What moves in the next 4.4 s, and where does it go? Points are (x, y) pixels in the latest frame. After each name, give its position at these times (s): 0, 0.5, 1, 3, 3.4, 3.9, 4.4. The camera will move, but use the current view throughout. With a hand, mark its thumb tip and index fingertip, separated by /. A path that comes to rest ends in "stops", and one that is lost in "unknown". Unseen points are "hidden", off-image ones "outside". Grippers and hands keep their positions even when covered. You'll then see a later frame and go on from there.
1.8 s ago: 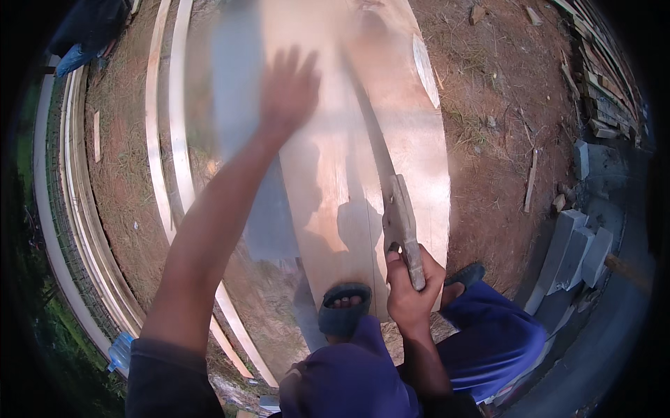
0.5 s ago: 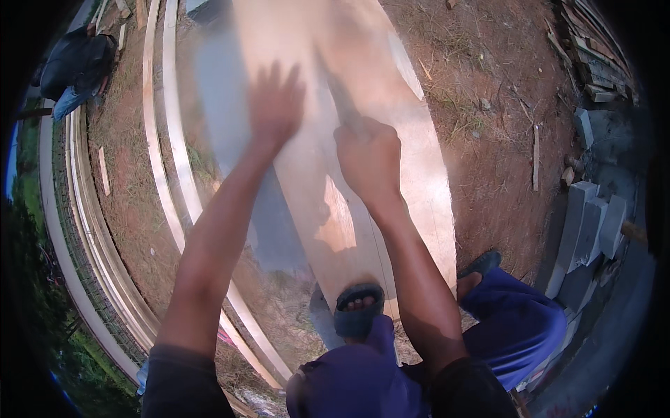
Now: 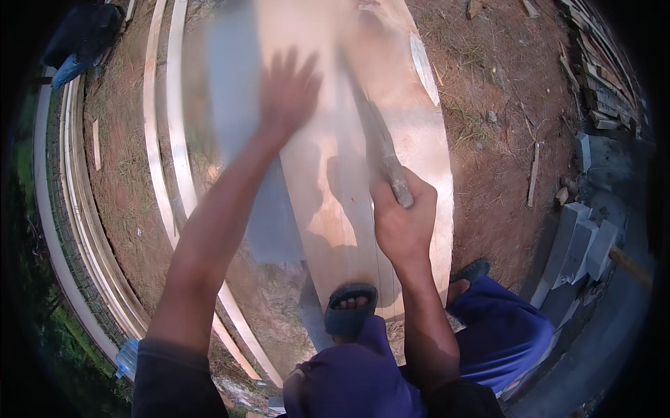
hand saw with wooden handle: (376, 127) (388, 161) (396, 179) (378, 148) (363, 60) (367, 62) (369, 64)
right hand: (378, 170)/(381, 189) (391, 204)/(387, 216) (392, 234)/(388, 242) (376, 193)/(371, 196) (365, 97)/(369, 111) (361, 98)/(365, 113) (363, 105)/(367, 121)

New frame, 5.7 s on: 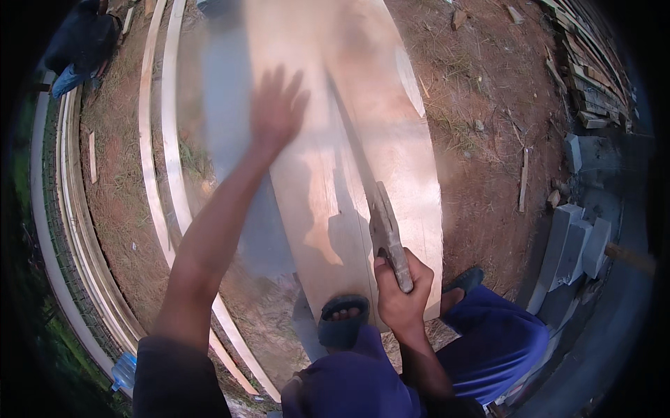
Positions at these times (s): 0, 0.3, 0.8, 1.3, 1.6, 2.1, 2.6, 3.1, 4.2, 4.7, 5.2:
hand saw with wooden handle: (375, 191) (359, 77) (356, 96) (365, 130) (372, 189) (365, 168) (360, 168) (352, 131) (367, 164) (359, 154) (353, 140)
right hand: (375, 243)/(374, 257) (348, 113)/(354, 127) (356, 130)/(359, 144) (365, 159)/(363, 173) (376, 245)/(374, 257) (360, 228)/(362, 238) (361, 205)/(363, 219) (359, 164)/(361, 181) (374, 228)/(376, 244) (362, 201)/(363, 214) (359, 170)/(361, 185)

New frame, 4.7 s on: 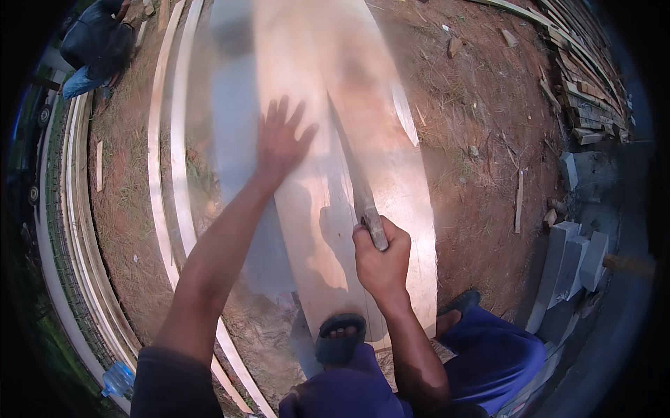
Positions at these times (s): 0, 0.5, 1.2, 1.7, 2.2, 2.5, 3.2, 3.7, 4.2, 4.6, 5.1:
hand saw with wooden handle: (358, 182) (353, 168) (380, 216) (381, 209) (385, 223) (360, 142) (386, 225) (384, 231) (384, 248) (364, 184) (359, 165)
right hand: (360, 225)/(360, 237) (358, 196)/(359, 210) (382, 267)/(377, 272) (385, 263)/(381, 269) (391, 284)/(386, 289) (365, 186)/(364, 197) (390, 287)/(386, 292) (387, 295)/(383, 298) (385, 306)/(385, 316) (369, 219)/(368, 228) (367, 201)/(366, 212)

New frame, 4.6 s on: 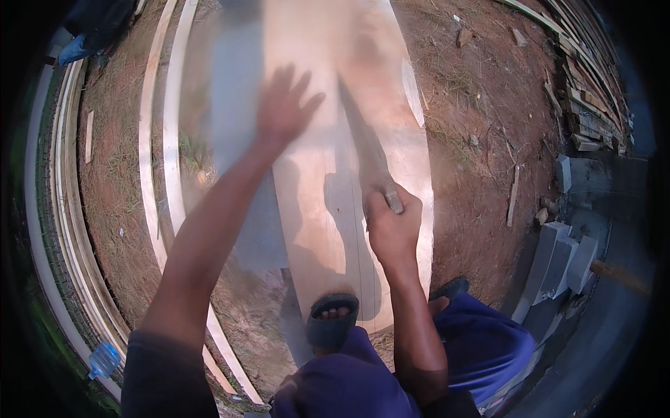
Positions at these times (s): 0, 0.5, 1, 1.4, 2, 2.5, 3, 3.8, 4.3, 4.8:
hand saw with wooden handle: (372, 157) (368, 138) (363, 129) (371, 116) (365, 105) (367, 119) (368, 102) (388, 210) (385, 212) (388, 218)
right hand: (375, 195)/(372, 204) (373, 176)/(370, 187) (375, 174)/(373, 184) (375, 151)/(372, 167) (365, 140)/(365, 156) (358, 162)/(359, 178) (360, 143)/(362, 158) (389, 274)/(384, 281) (380, 265)/(376, 271) (388, 281)/(383, 284)

